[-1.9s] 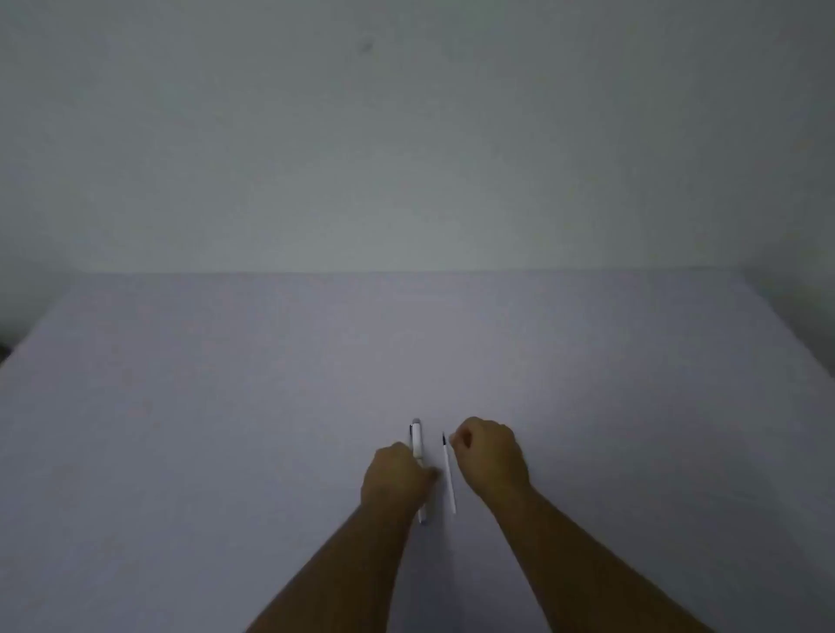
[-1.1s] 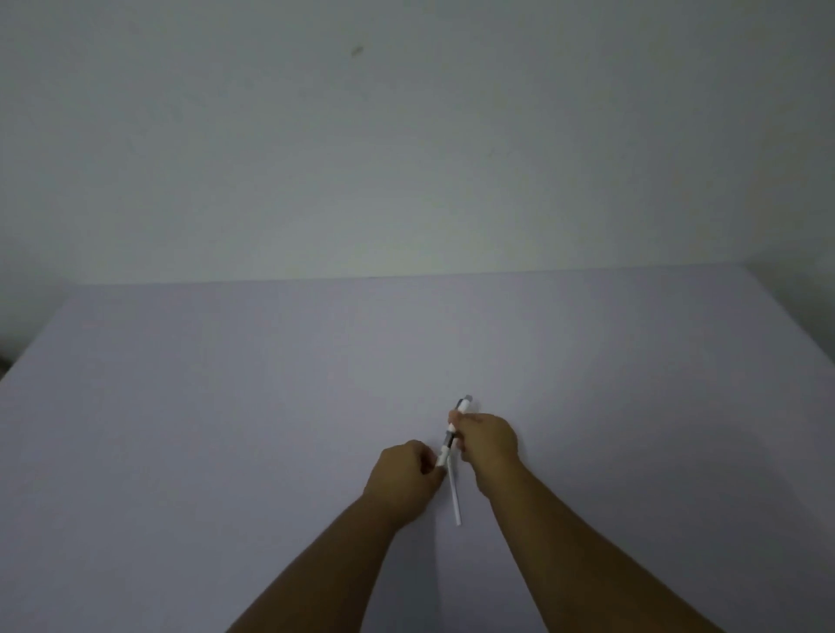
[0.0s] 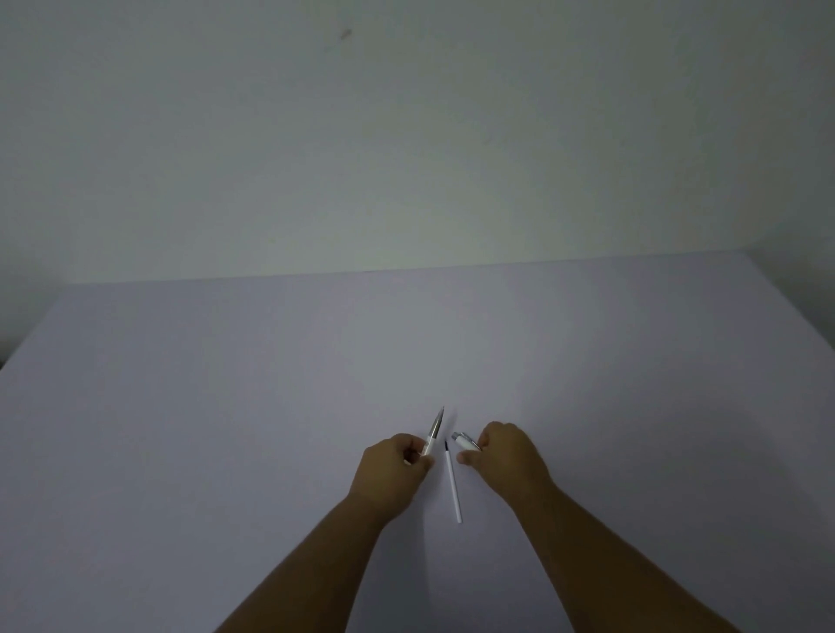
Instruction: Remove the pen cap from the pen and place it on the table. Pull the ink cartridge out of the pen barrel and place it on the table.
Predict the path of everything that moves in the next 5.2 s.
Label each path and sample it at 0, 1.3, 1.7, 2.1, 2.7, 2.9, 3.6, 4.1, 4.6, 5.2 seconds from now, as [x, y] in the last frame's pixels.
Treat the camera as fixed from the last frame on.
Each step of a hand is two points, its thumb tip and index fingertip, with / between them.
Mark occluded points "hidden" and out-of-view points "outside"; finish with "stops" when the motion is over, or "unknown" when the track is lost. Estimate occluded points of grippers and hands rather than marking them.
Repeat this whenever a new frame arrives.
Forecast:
white pen barrel: [427, 452] [417, 433] [419, 432] [421, 432] [421, 434] [421, 434] [416, 431] [413, 430] [416, 449] [421, 447]
silver pen tip section: [437, 424] [438, 428] [440, 427] [443, 429] [441, 431] [440, 430] [447, 415] [461, 392] [496, 445] [496, 450]
clear ink cartridge with dark tip: hidden hidden hidden hidden hidden hidden hidden [434, 414] [437, 431] [443, 431]
left hand: [428, 448]/[424, 444] [414, 424]/[420, 421] [416, 422]/[421, 417] [418, 423]/[425, 417] [417, 425]/[424, 419] [417, 425]/[423, 418] [412, 424]/[416, 421] [413, 424]/[427, 405] [415, 442]/[427, 426] [419, 443]/[432, 427]
right hand: [458, 449]/[482, 448] [439, 427]/[440, 424] [437, 418]/[440, 426] [439, 421]/[444, 427] [440, 422]/[444, 428] [436, 421]/[439, 425] [449, 417]/[445, 421] [459, 394]/[457, 394] [499, 445]/[501, 450] [498, 445]/[507, 448]

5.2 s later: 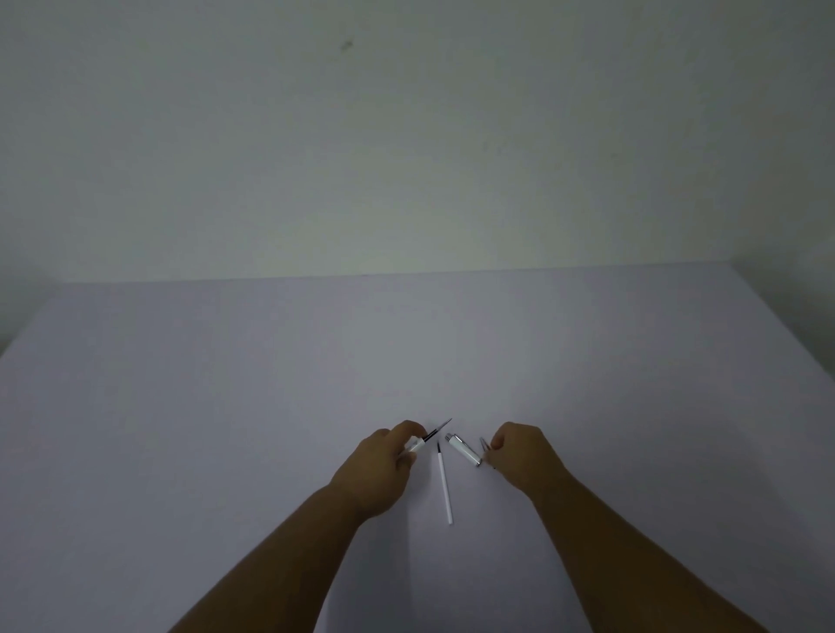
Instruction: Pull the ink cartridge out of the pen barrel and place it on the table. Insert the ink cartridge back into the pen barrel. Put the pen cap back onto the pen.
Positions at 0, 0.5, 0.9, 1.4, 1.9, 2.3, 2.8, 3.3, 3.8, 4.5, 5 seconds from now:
white pen barrel: [414, 448] [415, 447] [430, 443] [423, 453] [420, 454] [406, 447] [400, 458] [411, 453] [418, 446] [417, 447] [409, 458]
white ink cartridge: [445, 484] [445, 484] [445, 484] [445, 484] [445, 484] [445, 484] [443, 478] [451, 427] [440, 429] [434, 433] [428, 443]
clear ink cartridge with dark tip: [434, 432] [437, 436] [449, 436] [508, 478] [507, 479] [510, 494] [514, 519] stops
left hand: [411, 444]/[425, 428] [415, 443]/[427, 428] [431, 437]/[443, 421] [420, 450]/[419, 457] [420, 450]/[420, 452] [408, 445]/[405, 446] [399, 457]/[398, 454] [414, 452]/[414, 449] [422, 445]/[424, 439] [420, 445]/[432, 432] [414, 454]/[425, 439]
right hand: [489, 447]/[498, 450] [492, 435]/[487, 436] [466, 410]/[464, 411] [503, 446]/[516, 459] [499, 446]/[518, 462] [451, 445]/[463, 457] [450, 476]/[453, 481] [452, 426]/[444, 430] [439, 430]/[435, 433] [502, 429]/[505, 440] [479, 435]/[498, 447]

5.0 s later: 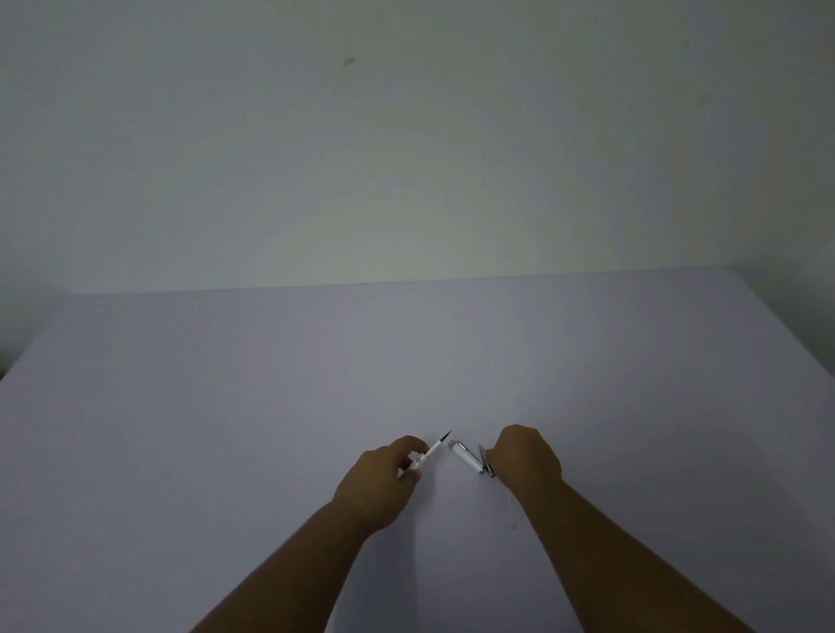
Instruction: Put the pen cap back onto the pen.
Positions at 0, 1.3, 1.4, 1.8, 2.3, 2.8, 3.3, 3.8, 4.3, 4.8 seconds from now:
white pen barrel: [414, 466] [420, 457] [419, 457] [420, 449] [417, 445] [420, 447] [419, 444] [421, 445] stops
silver pen tip section: [487, 462] [456, 417] [455, 417] [443, 426] [445, 427] [443, 437] [442, 432] [441, 436] stops
left hand: [419, 461]/[429, 447] [425, 455]/[434, 437] [425, 455]/[434, 436] [424, 448]/[423, 442] [419, 444]/[422, 439] [420, 446]/[424, 442] [419, 444]/[421, 438] [422, 444]/[425, 439] stops
right hand: [483, 442]/[502, 455] [455, 415]/[453, 422] [455, 416]/[452, 420] [445, 427]/[440, 423] [442, 432]/[436, 432] [434, 416]/[445, 444] [440, 428]/[440, 432] [436, 420]/[446, 439] stops

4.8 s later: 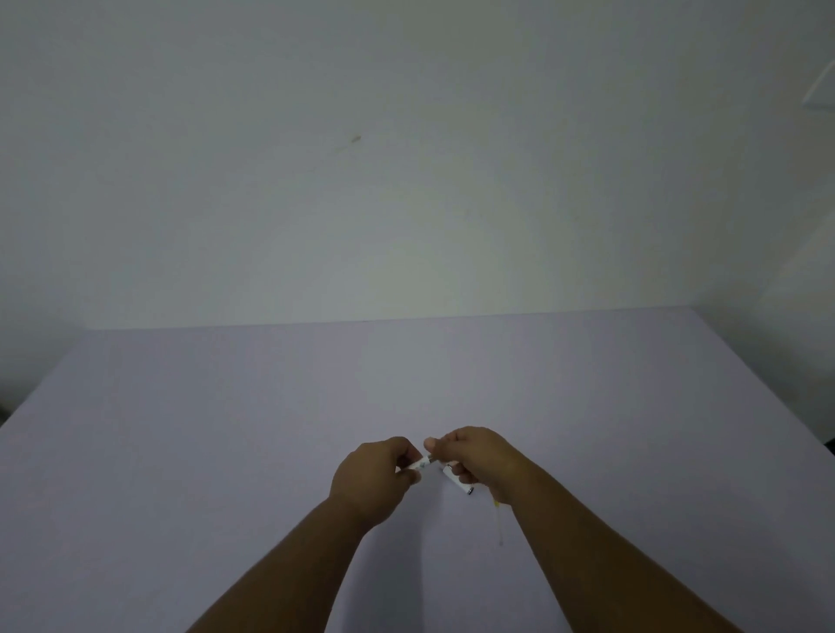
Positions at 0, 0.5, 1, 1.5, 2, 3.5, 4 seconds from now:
white pen barrel: [416, 465] [424, 466] [411, 469] [410, 466] [415, 471] [417, 484] [418, 487]
white pen cap with clip: [458, 480] [458, 480] [458, 480] [445, 458] [454, 413] [437, 439] [432, 440]
silver pen tip section: [434, 457] [441, 460] [425, 447] [423, 443] [429, 448] hidden hidden
left hand: [418, 463]/[420, 457] [424, 462]/[425, 456] [417, 476]/[411, 470] [417, 471]/[411, 465] [422, 477]/[416, 468] [427, 474]/[425, 469] [429, 476]/[423, 471]
right hand: [427, 442]/[434, 460] [430, 449]/[441, 464] [458, 470]/[459, 471] [450, 460]/[454, 460] [451, 417]/[445, 420] [435, 439]/[428, 438] [449, 439]/[442, 437]

